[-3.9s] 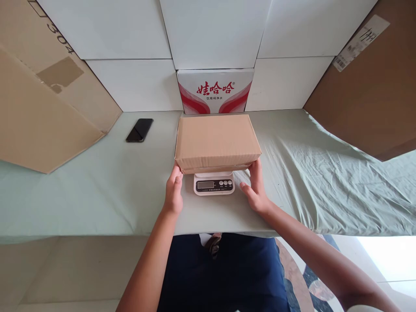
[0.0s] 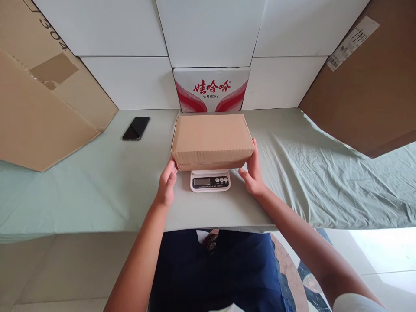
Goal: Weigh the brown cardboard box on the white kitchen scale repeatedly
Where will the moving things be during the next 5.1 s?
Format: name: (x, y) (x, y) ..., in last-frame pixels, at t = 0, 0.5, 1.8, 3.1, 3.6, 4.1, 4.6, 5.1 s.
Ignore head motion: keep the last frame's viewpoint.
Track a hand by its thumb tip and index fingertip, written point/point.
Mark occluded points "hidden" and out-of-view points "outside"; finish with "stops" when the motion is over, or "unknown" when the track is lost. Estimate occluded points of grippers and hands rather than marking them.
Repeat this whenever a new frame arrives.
small brown cardboard box: (213, 142) (213, 142) (210, 122) (209, 122) (213, 119) (211, 130) (212, 141) (212, 142)
left hand: (173, 172)/(181, 151) (172, 173)/(179, 152) (169, 131)/(185, 128) (174, 130)/(185, 126) (182, 134)/(185, 123) (174, 164)/(178, 142) (172, 176)/(177, 152) (169, 176)/(170, 151)
right hand: (239, 170)/(253, 139) (242, 167)/(256, 138) (228, 128)/(233, 113) (225, 133)/(230, 120) (231, 133)/(238, 113) (234, 154)/(241, 130) (236, 165)/(244, 141) (249, 159)/(254, 138)

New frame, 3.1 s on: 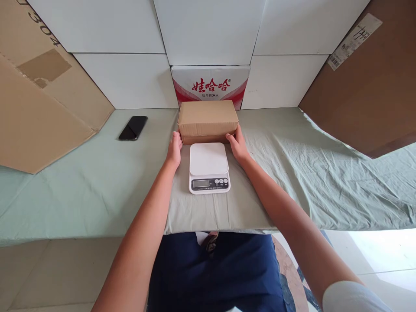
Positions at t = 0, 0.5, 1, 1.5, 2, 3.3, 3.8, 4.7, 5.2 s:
small brown cardboard box: (208, 121) (212, 119) (210, 130) (212, 141) (211, 143) (211, 142) (207, 114) (206, 124) (206, 124)
left hand: (172, 130)/(184, 125) (180, 134)/(183, 123) (172, 165)/(176, 142) (169, 179)/(174, 153) (166, 179)/(168, 152) (168, 176)/(176, 152) (171, 129)/(178, 127) (152, 132)/(158, 125) (172, 135)/(176, 128)
right hand: (225, 133)/(229, 119) (231, 133)/(238, 113) (234, 155)/(241, 130) (236, 167)/(244, 141) (250, 160)/(254, 139) (247, 156)/(244, 137) (231, 128)/(241, 106) (236, 131)/(244, 119) (230, 135)/(231, 120)

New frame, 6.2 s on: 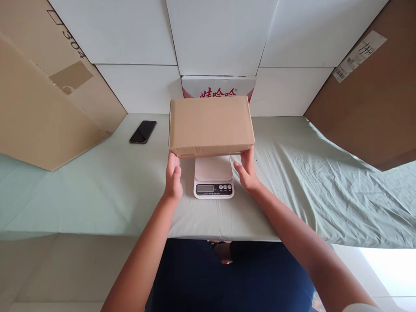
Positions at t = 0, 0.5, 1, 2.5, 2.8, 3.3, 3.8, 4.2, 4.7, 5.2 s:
small brown cardboard box: (211, 127) (215, 148) (216, 148) (215, 148) (215, 148) (209, 118) (210, 127) (210, 127) (209, 127) (210, 121)
left hand: (178, 165)/(179, 144) (176, 177)/(179, 157) (178, 177)/(180, 158) (176, 176)/(178, 157) (179, 175)/(182, 158) (179, 132)/(184, 129) (182, 134)/(188, 132) (141, 133)/(150, 126) (176, 132)/(182, 127) (177, 134)/(186, 127)
right hand: (235, 161)/(239, 139) (244, 174)/(246, 152) (248, 169)/(249, 151) (252, 165)/(249, 151) (247, 167)/(245, 147) (234, 129)/(236, 116) (231, 130)/(233, 124) (257, 128)/(260, 122) (235, 132)/(235, 122) (229, 136)/(234, 117)

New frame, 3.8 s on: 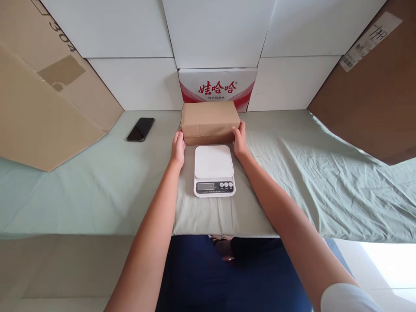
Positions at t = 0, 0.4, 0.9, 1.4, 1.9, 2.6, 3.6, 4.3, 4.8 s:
small brown cardboard box: (210, 123) (210, 123) (209, 123) (210, 117) (214, 145) (215, 146) (214, 145) (208, 109) (213, 122)
left hand: (181, 131)/(187, 129) (139, 130)/(148, 123) (175, 129)/(181, 124) (175, 131)/(185, 123) (174, 188)/(183, 159) (175, 180)/(183, 155) (132, 179)/(147, 155) (171, 133)/(179, 122) (185, 132)/(190, 128)
right hand: (232, 126)/(234, 119) (259, 123)/(262, 117) (236, 127)/(236, 117) (230, 132)/(235, 112) (242, 176)/(249, 144) (240, 173)/(249, 143) (271, 154)/(277, 133) (234, 128)/(240, 105) (230, 127)/(234, 116)

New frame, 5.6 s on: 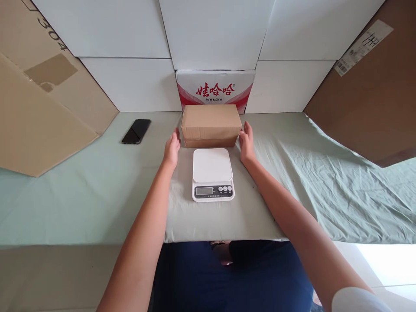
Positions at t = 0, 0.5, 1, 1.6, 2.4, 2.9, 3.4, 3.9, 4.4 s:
small brown cardboard box: (211, 126) (212, 121) (218, 146) (216, 150) (216, 149) (216, 150) (215, 150) (210, 123) (212, 127)
left hand: (172, 131)/(177, 125) (180, 134)/(187, 128) (176, 184)/(181, 159) (174, 182)/(178, 159) (169, 175)/(168, 157) (174, 178)/(172, 159) (178, 179)/(177, 158) (176, 131)/(184, 125) (171, 131)/(173, 127)
right hand: (242, 129)/(246, 119) (230, 137)/(234, 118) (248, 176)/(251, 150) (244, 174)/(247, 151) (260, 163)/(263, 147) (255, 169)/(256, 148) unknown

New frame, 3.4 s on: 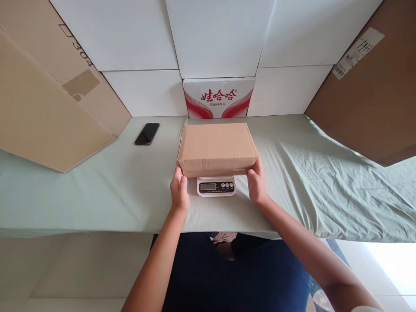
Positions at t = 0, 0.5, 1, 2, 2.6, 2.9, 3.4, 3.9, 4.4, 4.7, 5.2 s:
small brown cardboard box: (217, 150) (213, 125) (215, 129) (215, 124) (219, 150) (219, 150) (219, 150) (217, 150) (218, 150) (216, 150) (212, 119)
left hand: (184, 174)/(183, 156) (183, 133)/(189, 128) (178, 133)/(179, 129) (180, 139)/(187, 126) (179, 177)/(187, 156) (182, 174)/(188, 156) (181, 174)/(189, 157) (180, 174)/(184, 155) (175, 173)/(180, 154) (178, 173)/(186, 157) (183, 132)/(191, 130)

